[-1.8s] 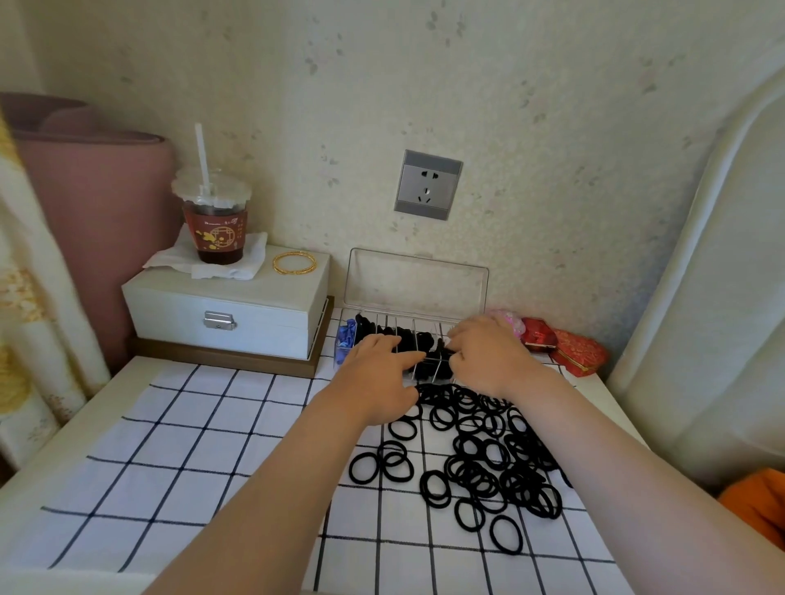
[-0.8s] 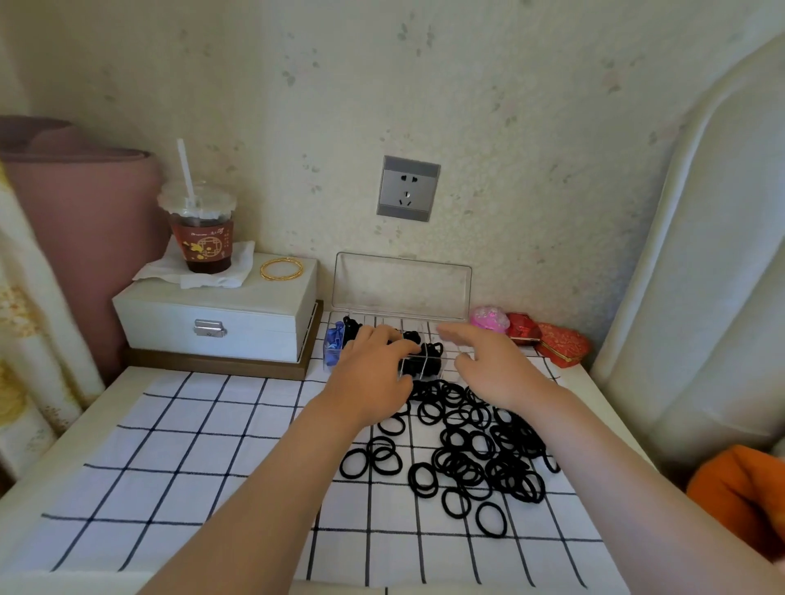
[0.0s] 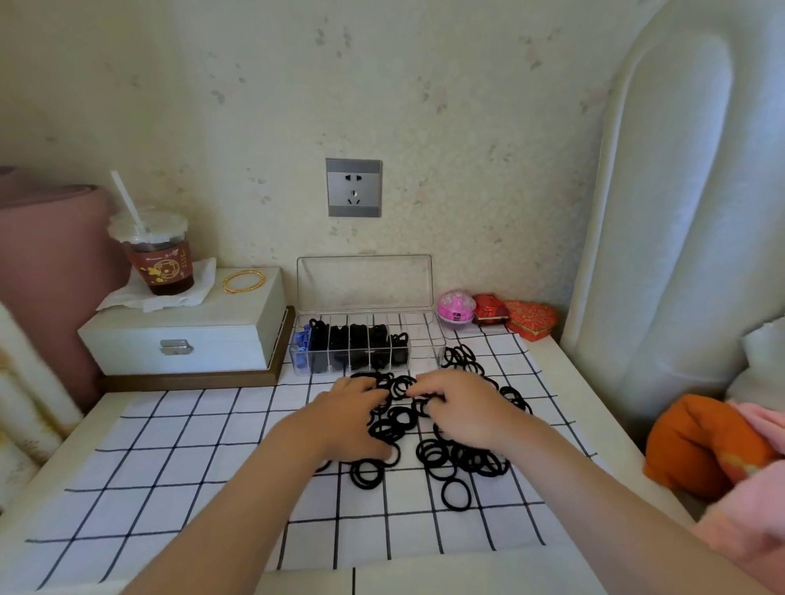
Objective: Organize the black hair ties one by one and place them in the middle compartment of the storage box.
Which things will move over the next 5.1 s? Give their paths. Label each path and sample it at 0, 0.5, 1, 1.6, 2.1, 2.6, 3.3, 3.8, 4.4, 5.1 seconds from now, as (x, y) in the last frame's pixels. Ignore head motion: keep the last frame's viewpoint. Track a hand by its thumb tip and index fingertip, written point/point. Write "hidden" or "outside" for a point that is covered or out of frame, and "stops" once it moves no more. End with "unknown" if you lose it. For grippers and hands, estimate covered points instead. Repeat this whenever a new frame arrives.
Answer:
pile of loose black hair ties: (423, 432) (453, 431) (405, 432) (387, 443) stops
bunch of black hair ties: hidden hidden hidden hidden (420, 406) (423, 386) (411, 384) (428, 384) (385, 377) (391, 377)
left hand: (392, 449)/(389, 380) (471, 485)/(448, 385) (426, 461)/(402, 386) (396, 403)/(416, 371) (432, 413)/(435, 395) (426, 379)/(433, 375) (411, 378)/(417, 369) (429, 376)/(433, 373) (379, 373)/(387, 360) (378, 375)/(383, 359)
right hand: (431, 397)/(405, 386) (447, 383)/(441, 351) (414, 414)/(418, 381) (444, 379)/(425, 379) (449, 409)/(447, 411) (451, 384)/(440, 382) (452, 404)/(443, 405) (428, 375)/(425, 374) (415, 387)/(437, 407) (402, 382)/(401, 375)

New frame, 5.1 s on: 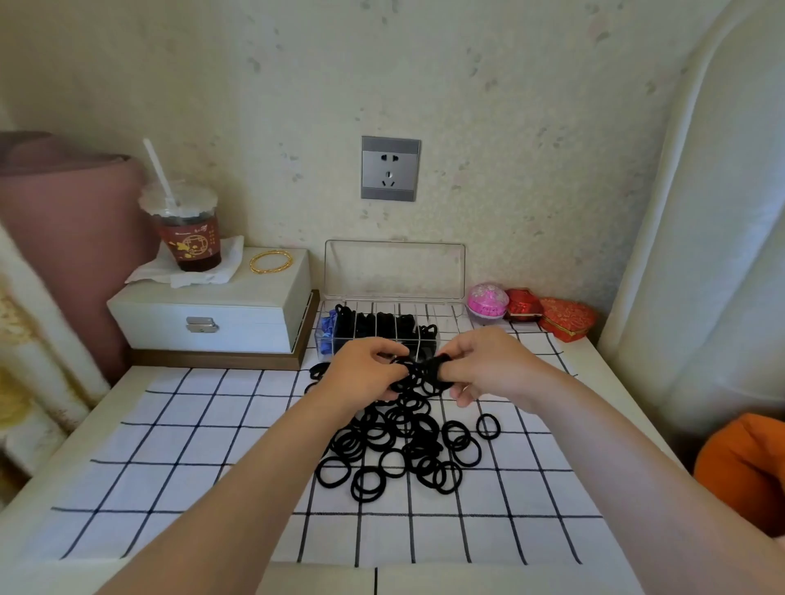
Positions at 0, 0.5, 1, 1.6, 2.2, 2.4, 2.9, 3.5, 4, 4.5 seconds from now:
bunch of black hair ties: (421, 372) (430, 367) (423, 362) (433, 304) (424, 322) (427, 325) (414, 331) (425, 331) stops
bunch of black hair ties: hidden hidden hidden hidden hidden hidden hidden hidden (456, 435) (442, 413)
left hand: (407, 368)/(412, 351) (435, 362)/(444, 356) (424, 353)/(422, 342) (394, 312)/(401, 299) (419, 334)/(416, 295) (421, 341)/(421, 301) (416, 346)/(411, 300) (420, 357)/(428, 340) (478, 453)/(467, 425) (448, 416)/(448, 414)
right hand: (433, 378)/(432, 370) (423, 367)/(427, 363) (418, 359)/(413, 363) (428, 301)/(435, 300) (433, 318)/(435, 325) (431, 321)/(428, 329) (423, 333)/(433, 349) (445, 341)/(426, 344) (491, 416)/(473, 419) (469, 381)/(449, 377)

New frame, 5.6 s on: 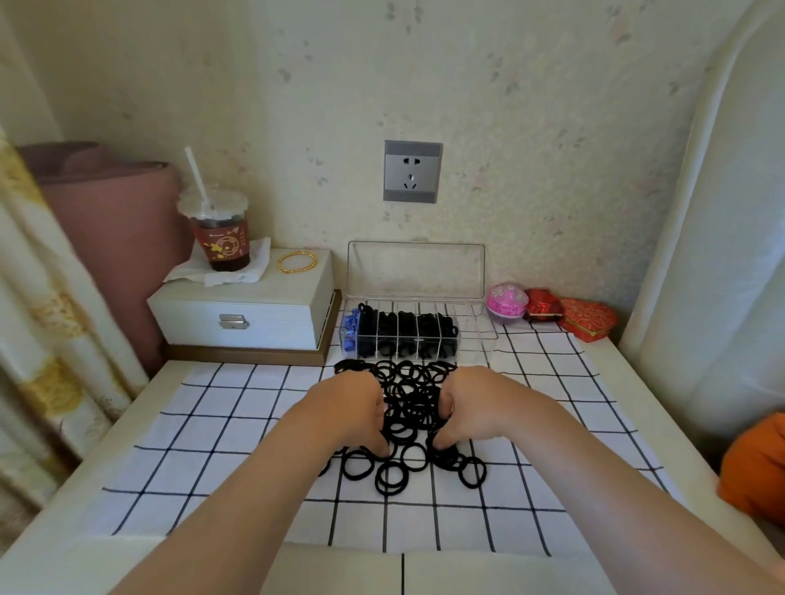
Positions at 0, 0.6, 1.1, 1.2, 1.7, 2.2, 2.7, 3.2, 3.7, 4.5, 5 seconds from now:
bunch of black hair ties: (385, 417) (396, 386) (403, 400) (404, 405) (416, 359) (423, 359) (428, 363) (436, 358) (468, 309) (466, 337) (466, 337)
left hand: (390, 450)/(375, 431) (391, 381)/(398, 381) (382, 400)/(400, 394) (384, 410)/(397, 396) (392, 359)/(398, 357) (421, 342)/(436, 355) (419, 363)/(435, 356) (423, 350)/(419, 336) (429, 312)/(434, 298) (452, 339)/(450, 306) (453, 346)/(452, 308)
right hand: (434, 444)/(448, 422) (445, 376)/(422, 363) (415, 403)/(411, 398) (417, 401)/(426, 405) (419, 353)/(416, 357) (420, 352)/(423, 356) (424, 361)/(421, 360) (427, 350)/(424, 356) (462, 303)/(467, 309) (479, 312)/(464, 306) (479, 321)/(463, 316)

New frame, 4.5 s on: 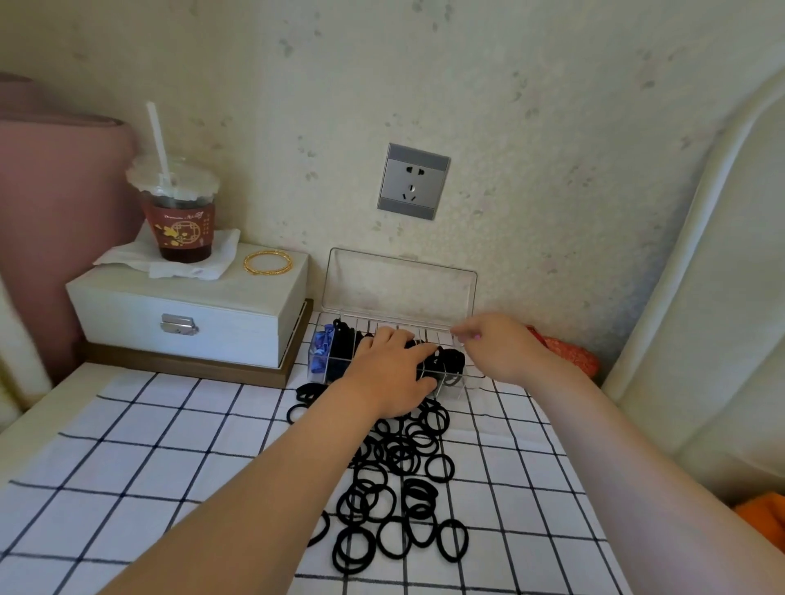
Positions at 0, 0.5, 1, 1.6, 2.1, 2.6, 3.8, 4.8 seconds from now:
bunch of black hair ties: hidden hidden hidden (367, 501) (361, 477) (318, 467) (381, 409) (386, 401)
left hand: (437, 373)/(437, 334) (438, 382)/(439, 337) (430, 379)/(433, 339) (380, 522)/(377, 493) (361, 467)/(349, 470) (328, 457)/(336, 457) (359, 416)/(347, 421) (379, 378)/(397, 388)
right hand: (468, 345)/(450, 336) (468, 356)/(449, 347) (463, 368)/(444, 355) (450, 541)/(458, 511) (427, 433)/(404, 432) (404, 464)/(395, 430) (406, 400)/(400, 399) (379, 401)/(375, 391)

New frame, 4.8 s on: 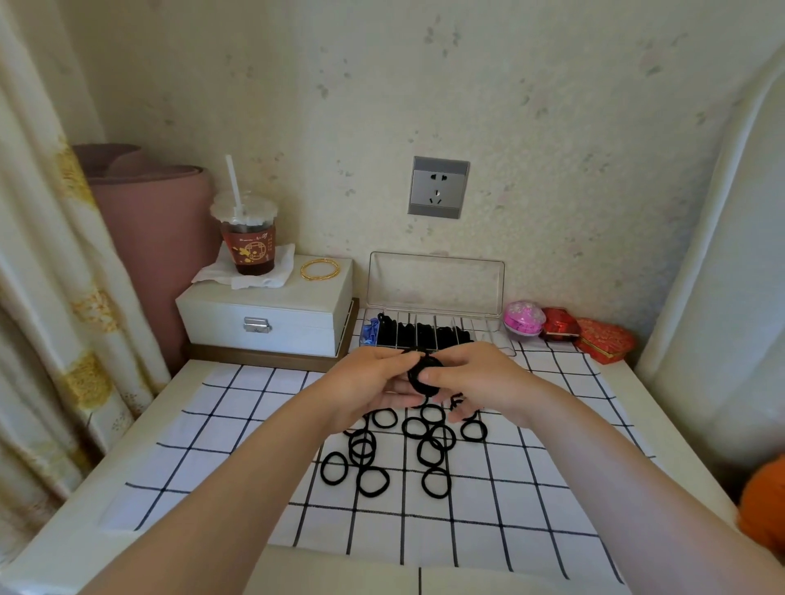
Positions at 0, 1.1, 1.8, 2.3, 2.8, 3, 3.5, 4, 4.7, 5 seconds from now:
bunch of black hair ties: (426, 375) (427, 367) (475, 339) (482, 319) (473, 335) (481, 333) (480, 340) stops
left hand: (418, 356)/(434, 365) (422, 358)/(429, 360) (455, 340)/(454, 333) (464, 321)/(465, 303) (474, 334)/(478, 311) (477, 335)/(478, 314) (474, 337)/(472, 309) (438, 388)/(443, 378) (376, 451)/(388, 443) (389, 411)/(409, 403)
right hand: (420, 375)/(416, 369) (420, 367)/(417, 360) (468, 334)/(465, 333) (477, 311)/(475, 318) (483, 336)/(479, 339) (482, 334)/(481, 323) (488, 335)/(476, 341) (458, 387)/(438, 382) (430, 437)/(406, 431) (439, 400)/(422, 394)

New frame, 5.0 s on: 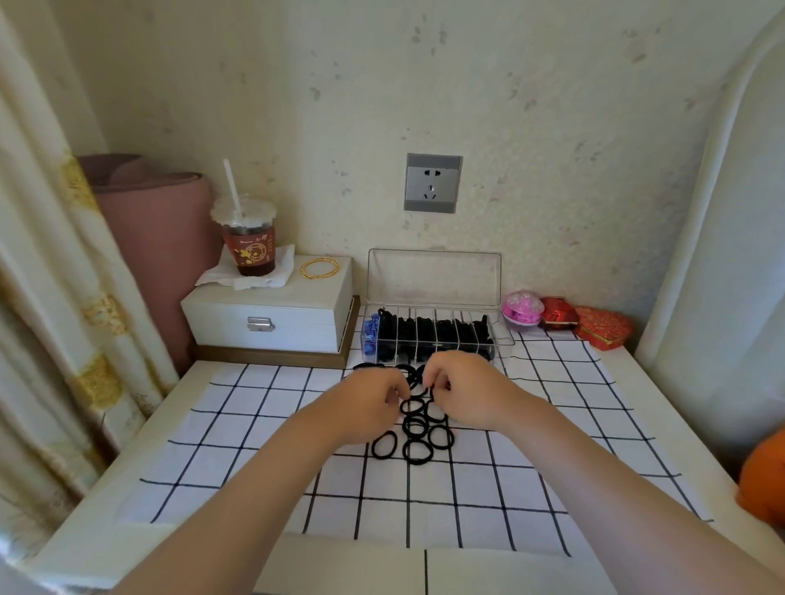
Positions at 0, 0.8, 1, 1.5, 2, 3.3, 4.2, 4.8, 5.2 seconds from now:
bunch of black hair ties: hidden hidden hidden (396, 374) (403, 395) (390, 393) (400, 409) (380, 377) (394, 364)
left hand: (392, 402)/(411, 394) (349, 371)/(376, 360) (358, 378)/(364, 380) (359, 382)/(360, 387) (357, 372)/(365, 366) (364, 409)/(371, 408) (345, 405)/(355, 403) (359, 378)/(374, 374) (388, 357)/(399, 362)
right hand: (440, 390)/(424, 385) (423, 373)/(404, 366) (427, 389)/(409, 384) (396, 365)/(381, 360) (408, 389)/(408, 395) (402, 386)/(371, 377) (409, 399)/(377, 407) (392, 370)/(374, 375) (406, 360)/(389, 358)

